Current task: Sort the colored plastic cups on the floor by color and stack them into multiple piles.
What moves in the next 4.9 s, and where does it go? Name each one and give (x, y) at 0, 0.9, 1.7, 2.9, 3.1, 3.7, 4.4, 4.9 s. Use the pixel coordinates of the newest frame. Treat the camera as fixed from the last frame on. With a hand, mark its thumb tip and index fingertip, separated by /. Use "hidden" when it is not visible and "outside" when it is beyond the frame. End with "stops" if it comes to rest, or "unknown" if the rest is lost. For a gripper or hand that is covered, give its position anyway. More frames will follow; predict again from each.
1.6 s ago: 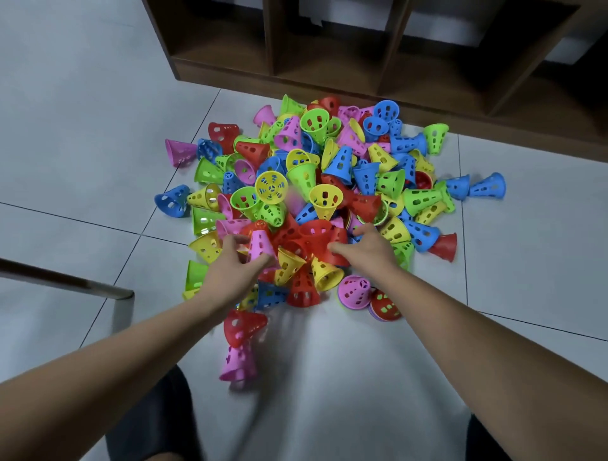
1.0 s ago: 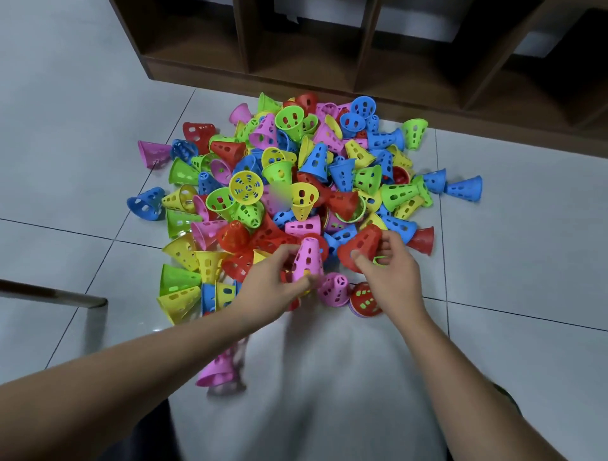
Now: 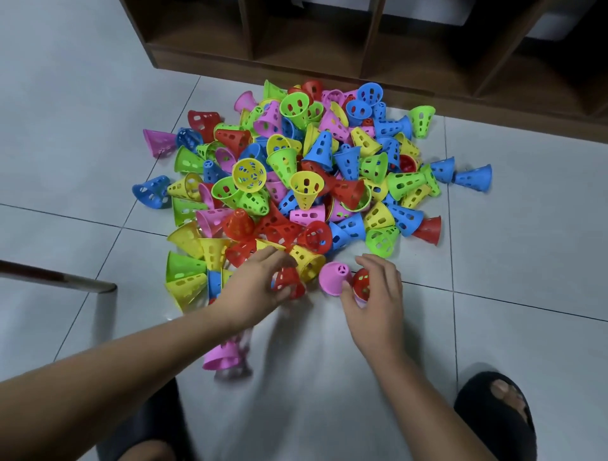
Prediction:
pink plastic cup: (222, 356) (224, 352) (213, 323) (310, 248) (341, 257) (335, 275) stops
red plastic cup: (229, 317) (229, 317) (243, 302) (373, 249) (394, 267) (363, 285) stops
blue plastic cup: (253, 283) (253, 283) (253, 283) (253, 283) (253, 283) (253, 283) (235, 346) (278, 283)
red plastic cup: (288, 282) (288, 282) (288, 282) (288, 282) (288, 282) (288, 282) (275, 305) (306, 291)
left hand: (292, 287)/(294, 265) (239, 350)/(210, 340) (221, 334)/(215, 317) (322, 266)/(316, 233) (344, 272)/(344, 242) (302, 299)/(301, 275) (227, 353)/(228, 339) (287, 295)/(284, 275)
right hand: (346, 288)/(358, 262) (246, 296)/(249, 262) (255, 317)/(256, 278) (355, 258)/(382, 243) (379, 273)/(403, 261) (341, 291)/(354, 261) (274, 305)/(283, 284) (300, 301)/(306, 273)

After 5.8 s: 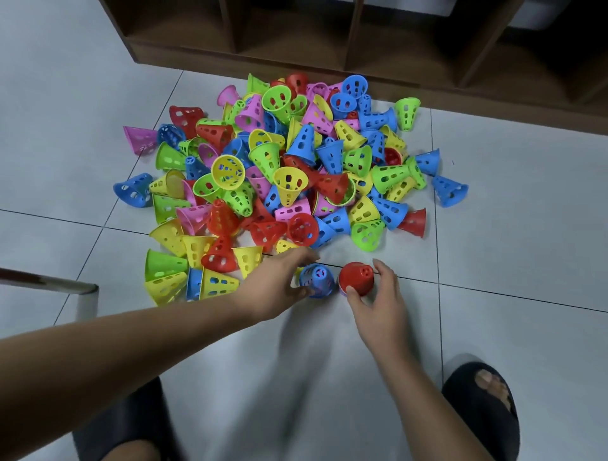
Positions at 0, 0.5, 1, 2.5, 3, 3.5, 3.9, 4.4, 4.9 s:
red plastic cup: (356, 278) (342, 281) (342, 281) (342, 281) hidden hidden hidden hidden hidden
yellow plastic cup: (219, 284) (219, 284) (212, 288) (299, 250) (316, 283) (311, 284) (306, 285) (299, 287) (299, 287)
yellow plastic cup: (248, 259) (248, 259) (237, 270) (359, 264) (357, 280) (355, 280) (355, 280) (355, 280) hidden
blue plastic cup: (195, 283) (195, 283) (195, 283) (195, 283) (195, 283) (195, 283) (202, 302) (211, 310) (265, 261)
yellow plastic cup: (288, 247) (288, 247) (288, 247) (288, 247) (288, 247) (288, 247) (271, 256) (261, 276) (305, 238)
left hand: (310, 291)/(315, 262) (218, 308)/(221, 270) (205, 315)/(213, 274) (308, 263)/(297, 235) (311, 299)/(312, 264) (223, 298)/(218, 271) (212, 316)/(205, 292) (219, 324)/(216, 295) (279, 270)/(266, 248)
right hand: (351, 288)/(373, 263) (258, 284)/(256, 256) (252, 290)/(234, 243) (345, 273)/(370, 256) (349, 296)/(379, 271) (272, 275)/(277, 248) (268, 262)/(282, 244) (264, 291)/(270, 260) (289, 251)/(306, 216)

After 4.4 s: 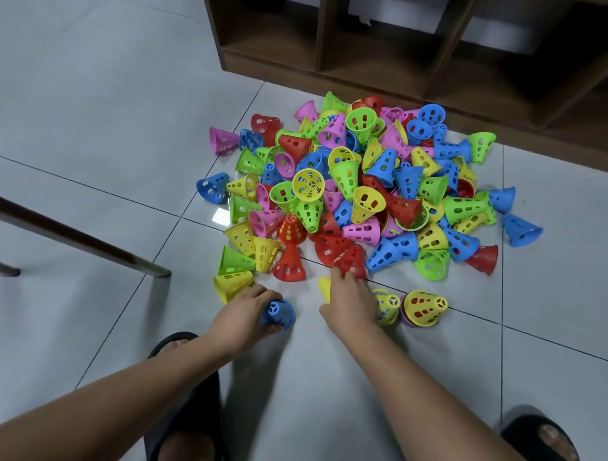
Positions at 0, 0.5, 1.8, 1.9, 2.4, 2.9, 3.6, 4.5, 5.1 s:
blue plastic cup: (278, 314) (352, 276) (380, 310) (380, 310) (380, 310) (380, 310) (380, 310) hidden hidden
yellow plastic cup: (326, 288) (393, 260) (426, 308) (426, 308) (426, 308) (426, 308) (426, 308) hidden hidden
yellow plastic cup: (233, 285) (233, 285) (246, 277) (241, 278) (241, 288) (271, 272) (378, 271) (380, 308) (380, 308)
red plastic cup: (289, 264) (289, 264) (289, 264) (289, 264) (282, 278) (299, 316) (448, 289) (428, 308) (428, 308)
green plastic cup: (236, 261) (236, 261) (236, 261) (236, 261) (236, 261) (236, 261) (236, 261) (236, 261) (235, 277)
red plastic cup: (331, 249) (331, 249) (331, 249) (331, 249) (331, 249) (331, 249) (331, 249) (331, 249) (315, 254)
left hand: (282, 328)/(281, 300) (363, 287)/(349, 264) (261, 281)/(253, 264) (253, 285)/(241, 268) (254, 296)/(236, 285) (279, 285)/(271, 262) (390, 283)/(379, 235) (318, 302)/(314, 274) (232, 298)/(232, 264)
right hand: (327, 303)/(336, 274) (375, 271)/(395, 239) (315, 266)/(320, 248) (295, 267)/(298, 251) (269, 282)/(288, 273) (293, 320)/(311, 292) (438, 291)/(465, 277) (380, 292)/(383, 274) (311, 258)/(319, 247)

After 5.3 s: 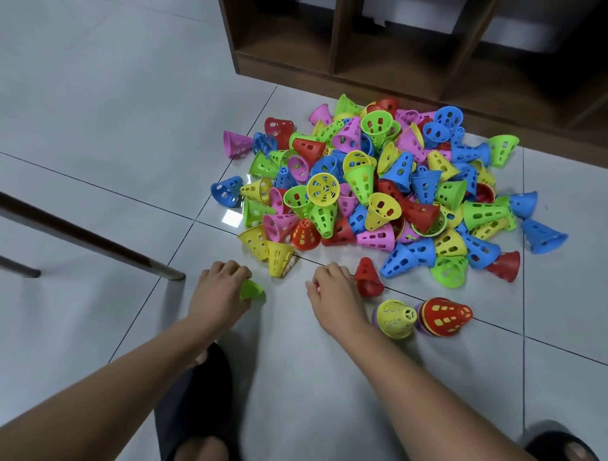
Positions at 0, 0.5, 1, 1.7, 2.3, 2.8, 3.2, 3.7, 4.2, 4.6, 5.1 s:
green plastic cup: (251, 290) (279, 290) (386, 280) (428, 321) (428, 321) (428, 321) (428, 321) (428, 321) hidden hidden hidden
red plastic cup: (328, 272) (325, 304) (439, 270) (456, 315) (456, 315) (456, 315) (456, 315) hidden hidden hidden hidden
yellow plastic cup: (279, 258) (279, 258) (279, 258) (279, 258) (284, 259) (294, 278) (332, 272) (404, 308) (402, 318) (359, 316) (340, 300)
red plastic cup: (368, 278) (368, 278) (368, 278) (368, 278) (337, 260) (338, 305) (392, 259) (467, 314) (436, 309) (380, 286) (348, 262)
left hand: (248, 308)/(245, 281) (288, 293)/(272, 283) (378, 278)/(370, 253) (400, 310)/(389, 286) (297, 269)/(292, 245) (303, 294)/(290, 262) (337, 288)/(335, 249) (394, 319)/(405, 288) (383, 325)/(385, 293) (365, 331)/(355, 284) (348, 319)/(345, 285)
right hand: (310, 283)/(318, 285) (324, 318)/(331, 286) (419, 274)/(439, 243) (432, 302)/(446, 280) (329, 264)/(336, 251) (332, 307)/(342, 285) (370, 257)/(389, 231) (463, 309)/(485, 290) (438, 301)/(447, 291) (380, 284)/(390, 273) (359, 258)/(361, 250)

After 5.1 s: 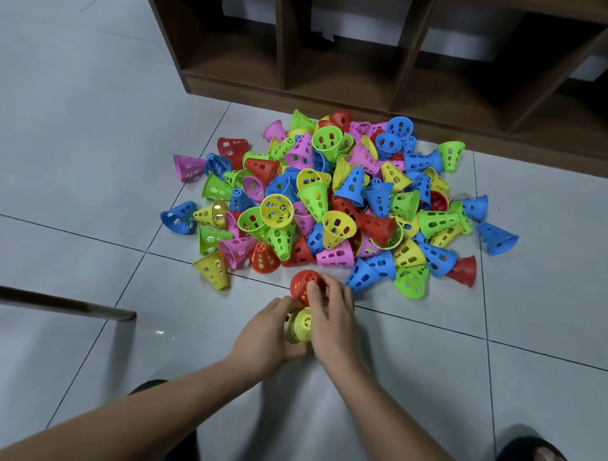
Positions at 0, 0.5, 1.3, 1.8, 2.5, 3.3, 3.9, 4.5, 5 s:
yellow plastic cup: (301, 325) (271, 283) (271, 283) (271, 283) (271, 283) hidden hidden hidden hidden
red plastic cup: (306, 285) (306, 273) (306, 273) (306, 273) (306, 273) hidden hidden hidden hidden
yellow plastic cup: (212, 270) (212, 270) (220, 276) (211, 264) (217, 272) (269, 276) stops
yellow plastic cup: (337, 228) (337, 228) (341, 244) (333, 300) (337, 286) (299, 263) (294, 261) stops
green plastic cup: (213, 240) (213, 240) (213, 240) (213, 240) (213, 240) (213, 240) (217, 241) (194, 254) (238, 235)
red plastic cup: hidden (338, 208) (338, 208) (338, 208) (338, 208) (338, 208) (338, 208) (332, 226) (313, 255)
left hand: (309, 347)/(304, 309) (280, 327)/(274, 292) (237, 284)/(231, 262) (230, 274)/(201, 254) (220, 284)/(203, 263) (264, 278)/(267, 258) (219, 256)/(215, 235) (203, 259)/(189, 248) (255, 240)/(239, 212)
right hand: (314, 282)/(317, 272) (337, 253)/(339, 233) (351, 248)/(345, 252) (329, 313)/(345, 299) (334, 289)/(358, 271) (316, 260)/(320, 245) (332, 231)/(347, 206) (329, 233)/(344, 219) (312, 256)/(326, 242)

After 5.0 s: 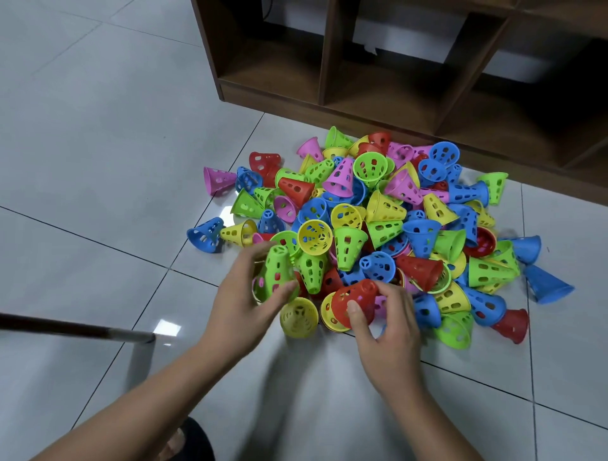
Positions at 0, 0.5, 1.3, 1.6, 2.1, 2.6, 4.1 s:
green plastic cup: (275, 274) (302, 317) (299, 317) (299, 317) hidden hidden hidden
red plastic cup: (354, 302) (340, 311) (340, 311) (340, 311) hidden hidden hidden
pink plastic cup: (265, 276) (265, 276) (251, 289) (255, 272) (303, 300) (300, 317) hidden
blue plastic cup: (378, 267) (378, 267) (378, 267) (379, 278) (343, 307) (340, 311) hidden
red plastic cup: (292, 285) (292, 285) (292, 285) (292, 285) (291, 285) (290, 285) (301, 314)
pink plastic cup: (379, 306) (379, 306) (379, 306) (379, 306) (379, 306) (371, 295) (349, 310)
left hand: (294, 283)/(278, 250) (307, 298)/(301, 280) (262, 297)/(251, 273) (267, 283)/(257, 258) (316, 312)/(308, 272) (297, 286)/(302, 273) (316, 327)/(309, 285)
right hand: (354, 303)/(368, 287) (376, 284)/(380, 260) (371, 267)/(383, 248) (376, 276)/(391, 254) (350, 305)/(360, 279) (371, 317)/(372, 295) (340, 313)/(350, 292)

